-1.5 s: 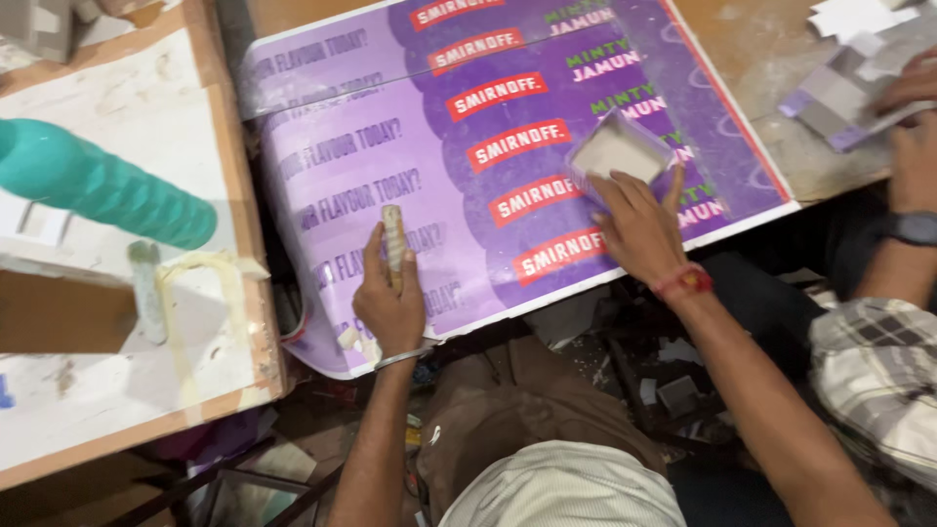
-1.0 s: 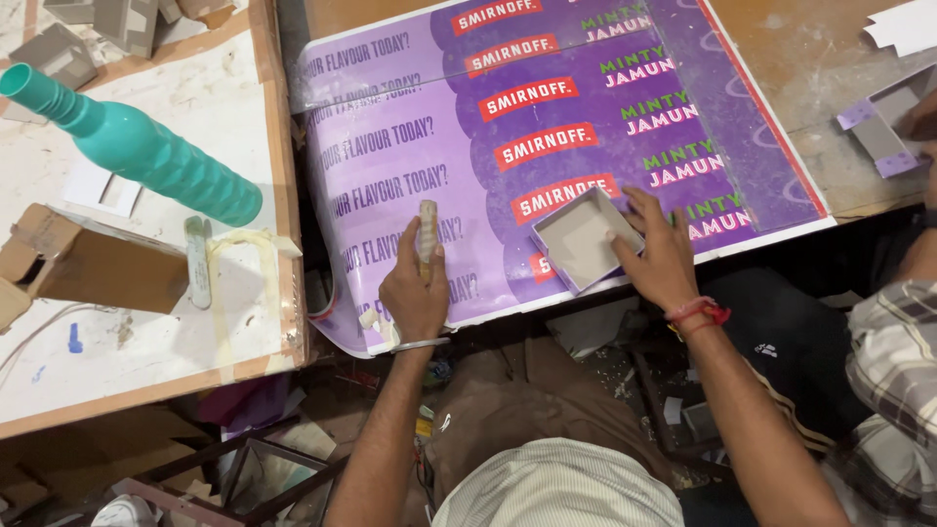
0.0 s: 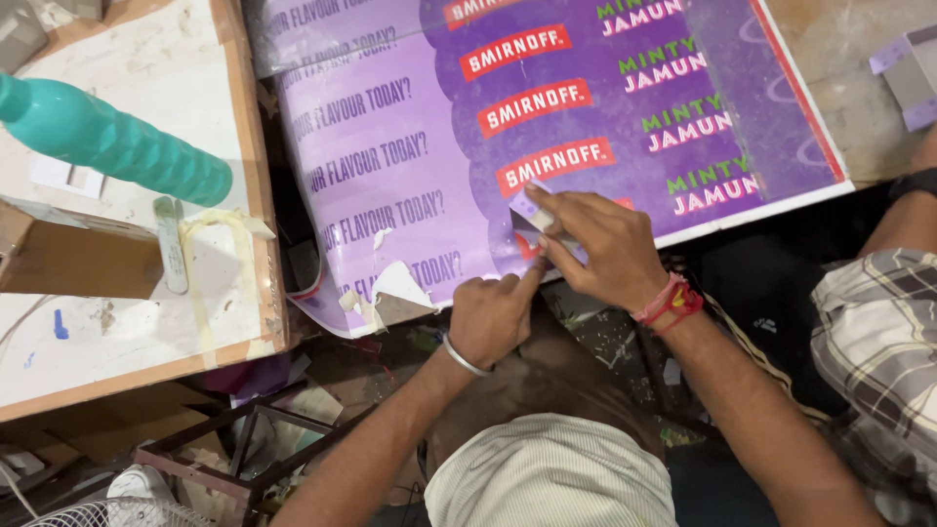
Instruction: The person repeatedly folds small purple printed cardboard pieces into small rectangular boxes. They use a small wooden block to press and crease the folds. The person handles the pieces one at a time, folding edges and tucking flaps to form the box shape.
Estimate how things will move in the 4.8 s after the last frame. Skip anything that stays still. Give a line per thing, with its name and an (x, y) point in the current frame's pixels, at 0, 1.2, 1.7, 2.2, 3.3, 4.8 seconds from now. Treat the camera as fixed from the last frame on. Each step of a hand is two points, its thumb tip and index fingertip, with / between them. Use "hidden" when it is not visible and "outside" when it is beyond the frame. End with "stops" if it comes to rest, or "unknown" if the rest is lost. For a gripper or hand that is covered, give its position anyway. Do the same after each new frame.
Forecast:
small purple cardboard box: (536, 218) (555, 207) (550, 201) (542, 209) (542, 213) (540, 185)
small flat wooden block: (536, 269) (481, 246) (438, 206) (438, 206) (438, 206) (513, 220)
left hand: (524, 287)/(542, 249) (487, 259)/(474, 223) (498, 272)/(509, 247) (508, 265)/(531, 236) (521, 261)/(528, 246) (511, 240)/(510, 213)
right hand: (544, 239)/(528, 183) (577, 183)/(580, 160) (528, 271)/(560, 258) (534, 270)/(561, 266) (534, 273)/(554, 262) (534, 213)/(539, 132)

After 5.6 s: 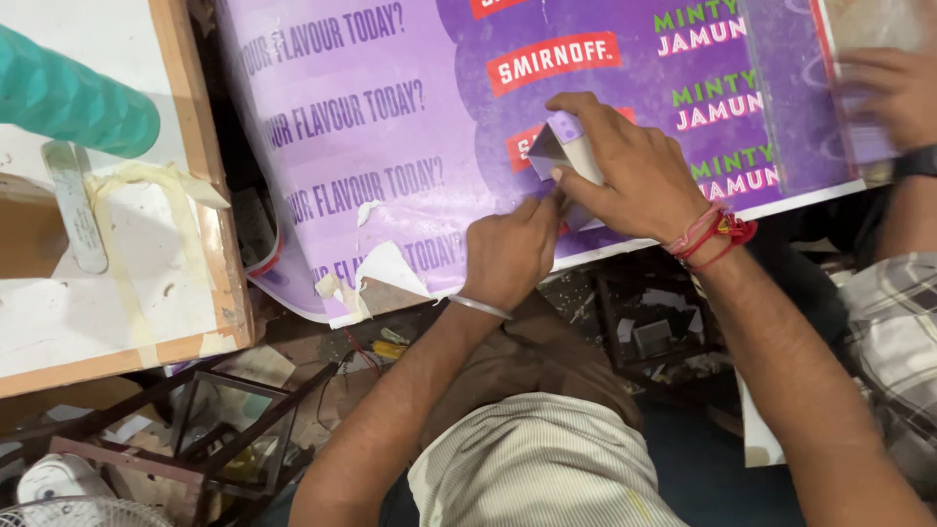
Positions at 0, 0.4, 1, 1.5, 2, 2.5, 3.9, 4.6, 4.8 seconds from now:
small purple cardboard box: (565, 158) (562, 163) (562, 154) (574, 178) (609, 213) (603, 203) (588, 233) (603, 265) (592, 341)
small flat wooden block: (555, 196) (549, 189) (572, 221) (563, 225) (599, 254) (603, 252) (431, 191) (449, 195) (448, 192)
left hand: (555, 214)/(554, 200) (547, 207)/(551, 178) (545, 246)/(565, 208) (551, 246)/(555, 212) (567, 280)/(593, 243) (575, 282)/(597, 243) (436, 199)/(422, 169) (450, 206)/(440, 179) (450, 204)/(439, 178)
right hand: (558, 175)/(556, 105) (556, 179)/(555, 110) (558, 171)/(550, 99) (586, 184)/(594, 126) (622, 234)/(656, 207) (605, 224)/(647, 194) (617, 200)/(629, 172) (600, 211)/(595, 224) (549, 294)/(566, 295)

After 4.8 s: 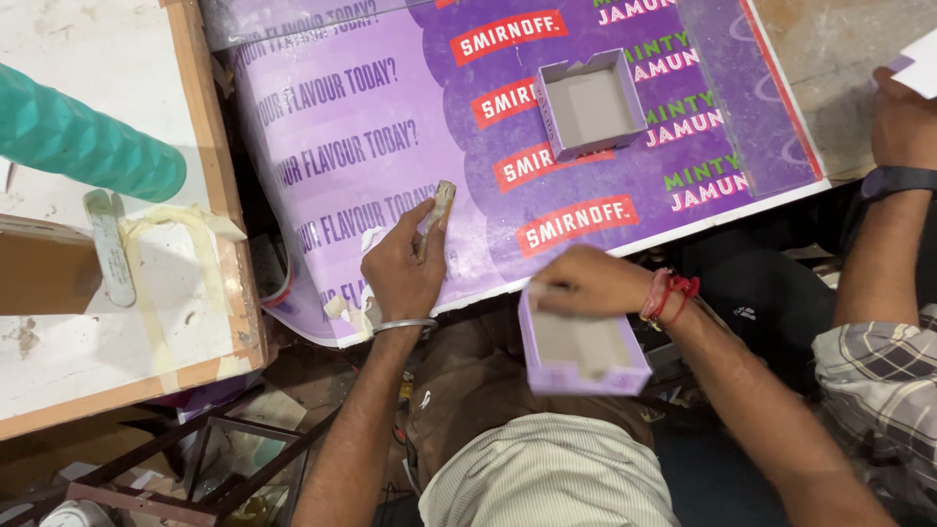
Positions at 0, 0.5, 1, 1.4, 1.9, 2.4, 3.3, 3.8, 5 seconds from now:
small purple cardboard box: (590, 105) (590, 105) (574, 215) (556, 243) (555, 236) (553, 239) (552, 242) (556, 242) (544, 258)
small flat wooden block: (436, 211) (430, 209) (411, 206) (440, 216) (440, 216) (440, 216) (440, 216) (459, 199) (489, 230)
left hand: (440, 223)/(428, 200) (431, 225)/(422, 201) (424, 226)/(381, 177) (541, 295)/(508, 204) (529, 255)/(513, 194) (514, 290)/(550, 261) (523, 295)/(567, 262) (452, 218)/(436, 186) (487, 247)/(493, 234)
right hand: (538, 300)/(555, 300) (513, 155)/(530, 85) (611, 253)/(603, 253) (569, 245)/(602, 258) (566, 241)/(602, 255) (567, 235)/(603, 251) (566, 240)/(599, 257) (570, 225)/(571, 179) (507, 212)/(507, 213)

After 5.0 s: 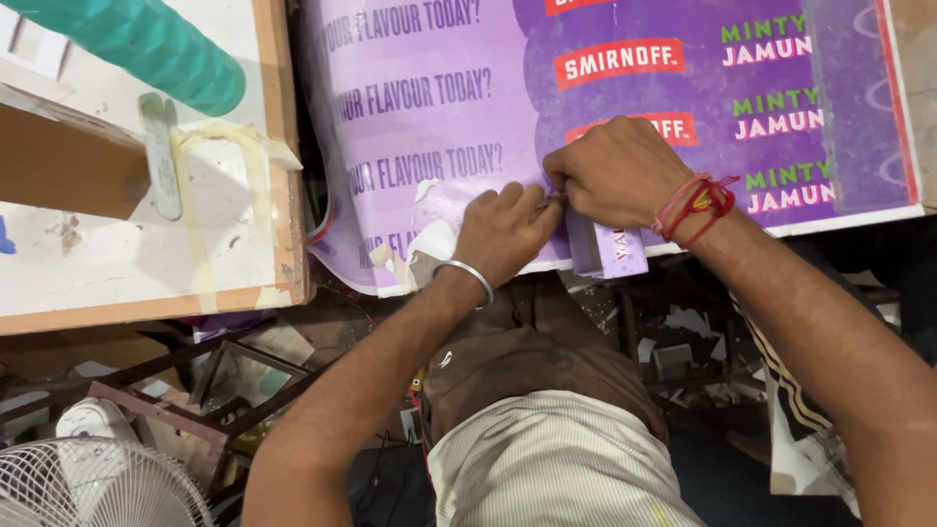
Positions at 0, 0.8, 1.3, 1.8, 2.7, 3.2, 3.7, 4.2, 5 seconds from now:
small purple cardboard box: (605, 239) (602, 240) (599, 234) (596, 229) (595, 230) (564, 214) (549, 188) (541, 178) (533, 168)
small flat wooden block: (553, 199) (567, 225) (552, 192) (549, 194) (571, 266) (538, 220) (519, 204) (514, 194) hidden
left hand: (540, 218)/(550, 205) (546, 248)/(568, 230) (529, 212)/(553, 191) (521, 226)/(543, 198) (538, 296)/(572, 253) (507, 248)/(528, 208) (503, 222)/(514, 198) (502, 214)/(509, 190) (515, 221)/(518, 199)
right hand: (573, 184)/(571, 184) (571, 174)/(566, 174) (571, 169)/(565, 167) (568, 169)/(559, 167) (571, 161)/(560, 171) (565, 178)/(547, 175) (564, 218)/(547, 206) (563, 219)/(543, 208) (558, 211)/(535, 200)

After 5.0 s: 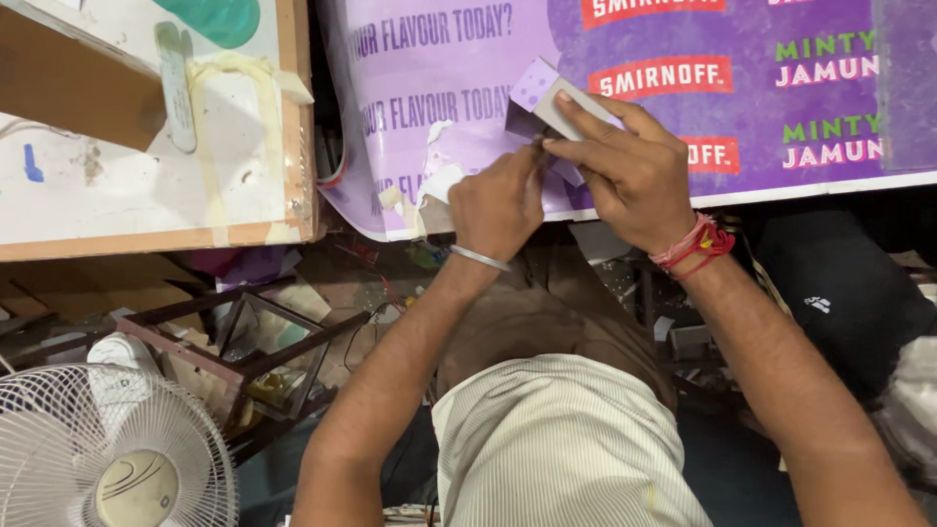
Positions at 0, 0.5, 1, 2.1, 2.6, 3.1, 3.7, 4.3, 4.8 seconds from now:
small purple cardboard box: (555, 113) (555, 119) (550, 116) (562, 122) (642, 153) (632, 159) (624, 154) stops
small flat wooden block: hidden hidden (573, 181) hidden (578, 149) (636, 200) (625, 200) (621, 205) (624, 210)
left hand: (536, 174)/(540, 151) (540, 174)/(542, 158) (549, 208)/(566, 171) (568, 214)/(574, 194) (558, 189)/(580, 145) (610, 222)/(626, 196) (587, 233)/(615, 194) (606, 236)/(614, 205) (604, 245)/(617, 212)
right hand: (579, 160)/(555, 146) (583, 158)/(553, 142) (587, 161)/(556, 146) (584, 164)/(561, 114) (635, 202)/(673, 148) (656, 207)/(668, 161) (638, 206)/(659, 158) stops

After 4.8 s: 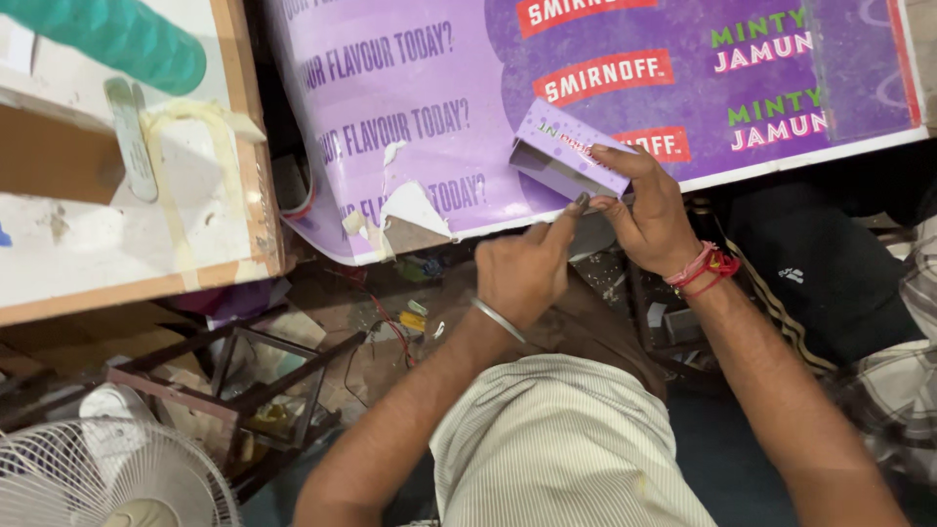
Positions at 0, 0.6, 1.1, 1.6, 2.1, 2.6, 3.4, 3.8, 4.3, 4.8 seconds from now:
small purple cardboard box: (570, 154) (570, 153) (574, 149) (572, 143) (512, 284) hidden hidden hidden hidden hidden
small purple cardboard box: hidden hidden hidden hidden hidden outside outside (760, 39) (659, 133) (633, 103)
small flat wooden block: (580, 203) (594, 191) (544, 226) (405, 131) (420, 120) (422, 121) (446, 125) (458, 124) (459, 108) (455, 139)
left hand: (566, 240)/(574, 207) (575, 232)/(584, 187) (529, 238)/(543, 214) (411, 147)/(399, 121) (424, 139)/(413, 108) (433, 140)/(422, 112) (453, 145)/(447, 115) (460, 147)/(451, 118) (456, 128)/(429, 76) (559, 206)/(524, 138)
right hand: (591, 199)/(602, 150) (589, 191)/(598, 146) (598, 188)/(610, 144) (598, 165)/(627, 108) (502, 231)/(480, 215) (523, 195)/(513, 173) (573, 183)/(569, 186) (681, 127)/(718, 94) (694, 162)/(675, 158) (619, 122)/(647, 65)

